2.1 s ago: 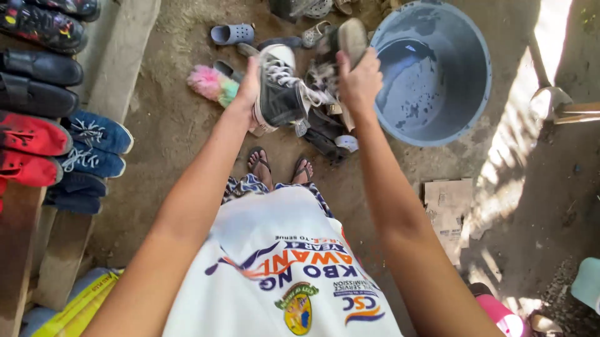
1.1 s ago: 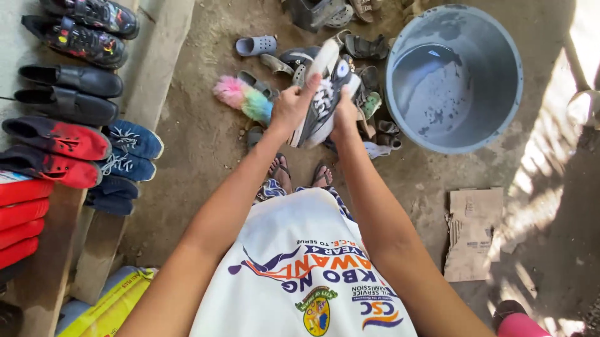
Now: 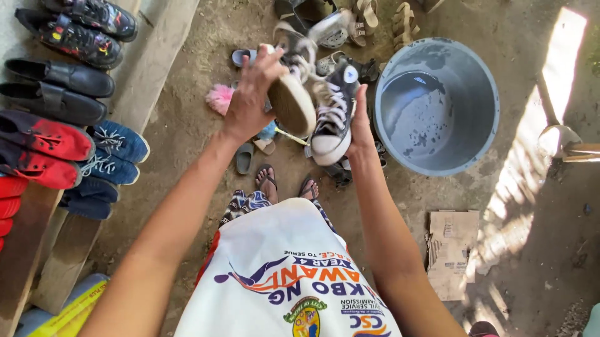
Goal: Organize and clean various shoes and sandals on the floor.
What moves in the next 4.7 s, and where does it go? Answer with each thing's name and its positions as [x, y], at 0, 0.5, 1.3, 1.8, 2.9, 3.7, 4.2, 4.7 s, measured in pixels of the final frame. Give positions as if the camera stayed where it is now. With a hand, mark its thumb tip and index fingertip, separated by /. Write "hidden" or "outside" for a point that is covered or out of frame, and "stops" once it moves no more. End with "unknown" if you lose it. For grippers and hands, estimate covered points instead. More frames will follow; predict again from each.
black high-top sneaker with white laces: [292, 82] [298, 107] [282, 117] [286, 77] [250, 86] [279, 106] [254, 93] [182, 114]
black high-top sneaker with white laces: [336, 112] [335, 83] [315, 79] [255, 132] [426, 50] [299, 95] [275, 86] [282, 53]
left hand: [285, 104]/[278, 66] [275, 100]/[279, 71] [280, 91]/[295, 101] [262, 71]/[291, 82] [249, 78]/[255, 81] [282, 89]/[283, 91] [253, 72]/[266, 72] [191, 99]/[179, 99]
right hand: [362, 82]/[321, 87] [318, 92]/[316, 84] [311, 79]/[332, 61] [250, 148]/[274, 104] [425, 61]/[441, 58] [299, 86]/[287, 93] [269, 68]/[273, 69] [273, 51]/[267, 49]

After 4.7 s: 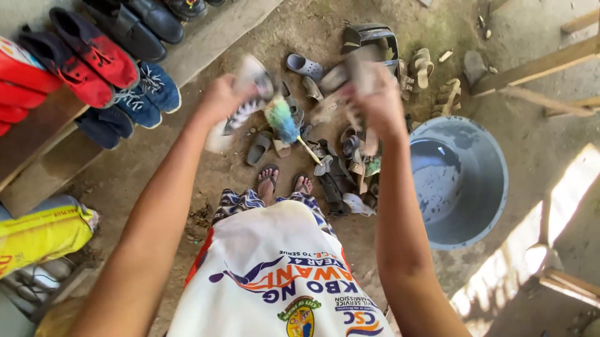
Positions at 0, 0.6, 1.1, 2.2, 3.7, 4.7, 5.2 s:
black high-top sneaker with white laces: [242, 101] [226, 109] [238, 138] [276, 135] [270, 126] [226, 79] [287, 89]
black high-top sneaker with white laces: [359, 84] [330, 76] [234, 90] [286, 69] [284, 118] [388, 42] [306, 93]
left hand: [257, 92]/[244, 87] [209, 74]/[225, 88] [243, 100]/[253, 99] [246, 93]/[277, 103] [245, 74]/[257, 90] [209, 75]/[231, 83] [281, 79]/[284, 95]
right hand: [354, 80]/[346, 75] [324, 69]/[329, 65] [229, 100]/[254, 66] [266, 56]/[296, 52] [271, 98]/[280, 80] [380, 71]/[368, 73] [309, 102]/[297, 110]

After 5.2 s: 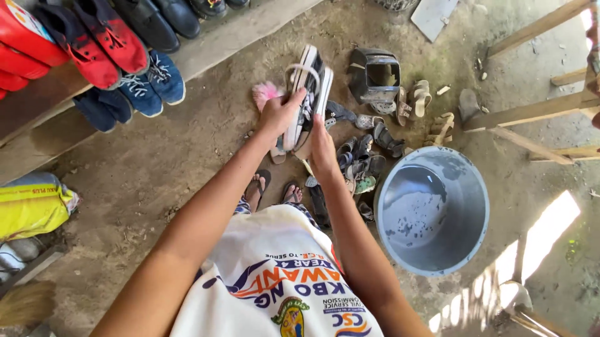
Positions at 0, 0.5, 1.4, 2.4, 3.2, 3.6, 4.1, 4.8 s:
black high-top sneaker with white laces: [301, 96] [291, 92] [285, 92] [292, 59] [313, 93] [318, 89] [279, 57] [286, 61]
black high-top sneaker with white laces: [319, 103] [308, 97] [306, 100] [371, 61] [343, 92] [341, 112] [340, 94] [337, 108]
left hand: [298, 86]/[297, 102] [294, 81]/[284, 92] [282, 78]/[282, 84] [278, 51]/[293, 65] [315, 107]/[303, 92] [311, 82]/[314, 80] [248, 45]/[296, 41] [260, 42]/[302, 49]
right hand: [321, 112]/[307, 118] [308, 110]/[304, 112] [314, 107]/[300, 108] [356, 102]/[373, 87] [352, 110]/[376, 101] [350, 116]/[320, 116] [358, 122]/[335, 110] [358, 130]/[338, 125]

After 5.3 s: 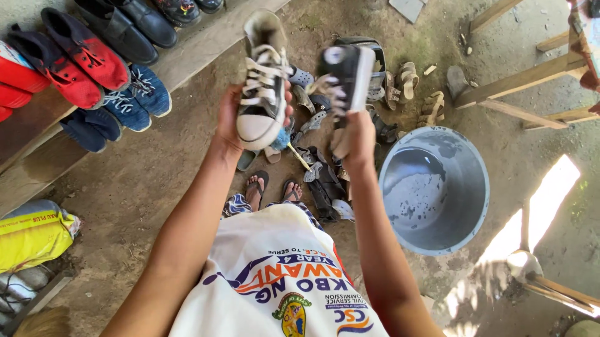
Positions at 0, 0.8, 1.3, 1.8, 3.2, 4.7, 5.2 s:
black high-top sneaker with white laces: [263, 84] [293, 103] [302, 79] [295, 85] [257, 79] [277, 103] [281, 109]
black high-top sneaker with white laces: [347, 92] [371, 99] [323, 86] [360, 85] [337, 116] [376, 71] [368, 71]
left hand: [246, 82]/[284, 83] [272, 87]/[297, 97] [277, 71]/[297, 79] [295, 106]/[274, 76] [246, 65]/[254, 63] [265, 75]/[289, 96] [276, 87]/[290, 104]
right hand: [349, 116]/[346, 104] [373, 127]/[393, 110] [312, 117]/[337, 105] [362, 112]/[367, 104] [352, 150]/[332, 115] [368, 97]/[396, 72] [375, 78]/[382, 69]

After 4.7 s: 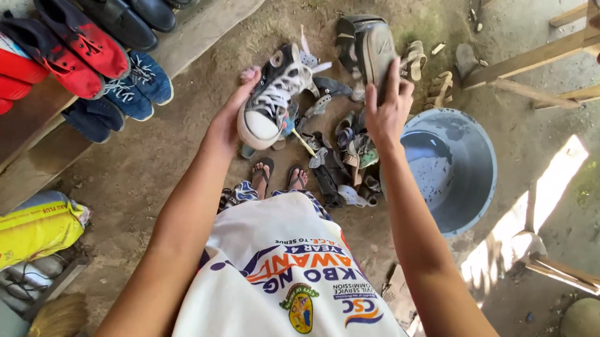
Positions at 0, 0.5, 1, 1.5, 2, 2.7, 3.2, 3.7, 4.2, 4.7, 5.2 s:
black high-top sneaker with white laces: [274, 96] [278, 103] [282, 72] [295, 74] [283, 86] [287, 123] [279, 101] [254, 90] [274, 78] [188, 79] [170, 92]
black high-top sneaker with white laces: [375, 61] [367, 61] [363, 68] [381, 63] [346, 112] [319, 86] [349, 79] [375, 94] [336, 92] [377, 74] [362, 76]
left hand: [260, 67]/[286, 89] [271, 80]/[287, 98] [284, 98]/[266, 63] [297, 102]/[281, 69] [271, 74]/[280, 65] [285, 97]/[303, 105] [266, 91]/[286, 101] [231, 78]/[247, 74] [258, 75]/[262, 74] [192, 75]/[200, 73] [172, 81]/[183, 87]
right hand: [368, 88]/[396, 62] [374, 69]/[381, 58] [360, 96]/[366, 87] [360, 103]/[400, 85] [351, 116]/[344, 117] [324, 103]/[349, 69] [341, 87]/[351, 75] [392, 98]/[354, 76] [352, 96]/[346, 95] [365, 80]/[351, 84] [364, 79]/[344, 83]

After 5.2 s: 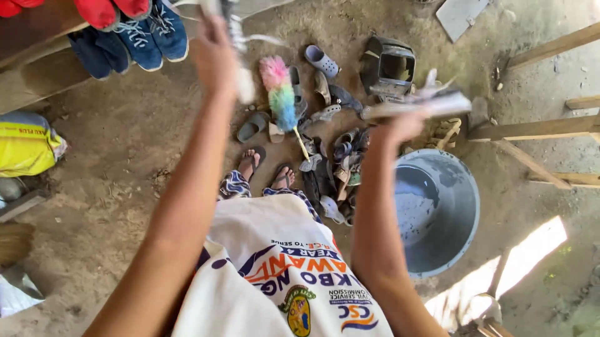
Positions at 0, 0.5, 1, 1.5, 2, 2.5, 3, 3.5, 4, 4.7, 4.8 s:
black high-top sneaker with white laces: [232, 37] [216, 103] [161, 162] [137, 171] [129, 180] [94, 166] [120, 138] [124, 135] [119, 152] [79, 176] [78, 169]
black high-top sneaker with white laces: [420, 103] [288, 111] [207, 127] [125, 152] [130, 155] [177, 140] [135, 122] [135, 121] [129, 137] [89, 162] [87, 155]
pair of blue lace-up sneakers: [155, 37] [155, 37] [155, 37] [155, 37] [155, 37] [155, 37] [155, 37] [135, 48] [165, 77] outside outside
left hand: [240, 27]/[246, 37] [197, 90]/[225, 89] [146, 154]/[154, 146] [141, 182]/[108, 158] [126, 178]/[127, 171] [88, 168]/[104, 154] [121, 142]/[129, 137] [125, 138]/[128, 131] [120, 157]/[122, 152] [79, 180]/[80, 173] [79, 174]/[80, 168]
right hand: [421, 107]/[398, 102] [317, 100]/[273, 103] [209, 130]/[202, 132] [125, 155]/[131, 154] [134, 151]/[129, 141] [179, 132]/[177, 126] [146, 83]/[150, 67] [171, 39]/[185, 23] [172, 71]/[172, 57] [59, 85]/[65, 78] [63, 84]/[71, 77]

